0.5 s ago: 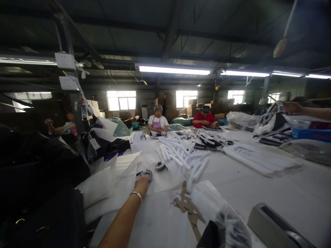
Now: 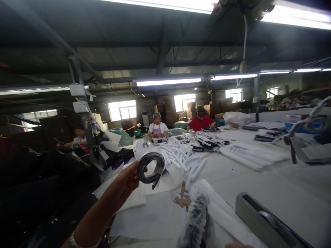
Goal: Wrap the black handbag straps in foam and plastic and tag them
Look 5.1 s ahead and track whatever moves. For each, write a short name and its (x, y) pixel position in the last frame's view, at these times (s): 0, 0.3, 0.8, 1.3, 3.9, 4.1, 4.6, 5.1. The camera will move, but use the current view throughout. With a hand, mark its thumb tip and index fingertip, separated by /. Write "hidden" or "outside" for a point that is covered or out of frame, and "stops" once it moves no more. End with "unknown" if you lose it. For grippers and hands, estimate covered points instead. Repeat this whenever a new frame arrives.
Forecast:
coiled strap in clear plastic: (151, 169) outside hidden hidden hidden hidden hidden hidden
black handbag with plastic-wrapped handle: (197, 225) (197, 225) outside outside hidden outside outside outside
brown cardboard strip: hidden hidden hidden hidden (186, 219) outside (156, 244) (143, 247)

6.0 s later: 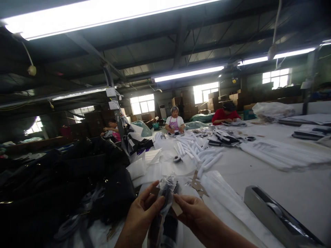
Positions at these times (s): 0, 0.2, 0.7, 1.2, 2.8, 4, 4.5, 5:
black handbag with plastic-wrapped handle: (167, 220) (167, 223) (172, 220) (176, 219) (178, 221) hidden hidden (181, 216)
piece of clear tape: hidden hidden hidden hidden hidden hidden (326, 247) outside
left hand: (165, 195)/(159, 181) (165, 196)/(161, 182) (173, 202)/(166, 189) (173, 203)/(169, 195) (163, 209)/(159, 190) unknown
right hand: (175, 194)/(168, 203) (176, 198)/(165, 199) (172, 205)/(170, 204) (172, 203)/(169, 200) (172, 206)/(172, 206) (304, 227)/(309, 241) outside outside

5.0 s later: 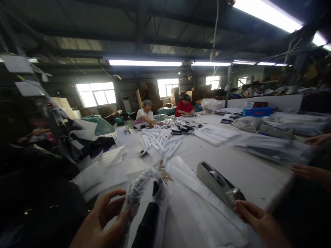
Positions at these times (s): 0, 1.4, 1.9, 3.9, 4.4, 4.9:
black handbag with plastic-wrapped handle: (146, 215) (131, 233) (134, 230) (152, 206) stops
brown hang tag with string: hidden hidden hidden hidden outside (29, 219)
piece of clear tape: (233, 203) (136, 214) hidden hidden hidden hidden
left hand: (132, 204)/(125, 193) (136, 218)/(128, 196) (128, 219)/(130, 196) outside outside (0, 240)/(19, 233)
right hand: (232, 205)/(232, 205) (135, 214)/(142, 220) (134, 220)/(129, 219) unknown

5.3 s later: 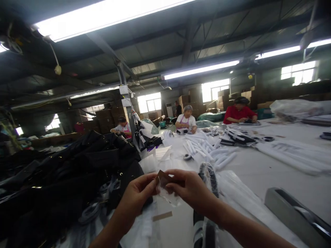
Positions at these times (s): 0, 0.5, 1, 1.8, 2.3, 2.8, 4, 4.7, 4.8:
brown hang tag with string: (165, 180) (178, 182) (180, 188) (187, 180) (188, 188) hidden hidden hidden hidden
left hand: (159, 180)/(162, 176) (149, 176)/(153, 167) (155, 172)/(153, 161) (168, 172)/(151, 148) (175, 174)/(154, 147) (184, 173)/(166, 151) (212, 211)/(209, 201) (211, 223)/(212, 222) (199, 218)/(199, 214)
right hand: (167, 187)/(160, 176) (182, 182)/(179, 182) (189, 194)/(183, 179) (194, 188)/(187, 184) (192, 195)/(184, 192) (180, 206)/(184, 170) (242, 231)/(244, 247) (219, 233)/(213, 231) (226, 244)/(218, 228)

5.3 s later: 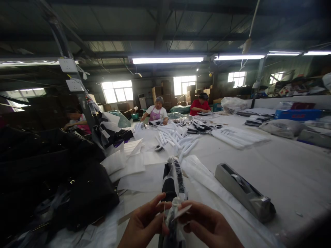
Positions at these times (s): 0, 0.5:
brown hang tag with string: (183, 211) (170, 206)
left hand: (165, 212)/(163, 194) (164, 211)/(159, 188)
right hand: (191, 222)/(181, 210) (170, 207)/(171, 219)

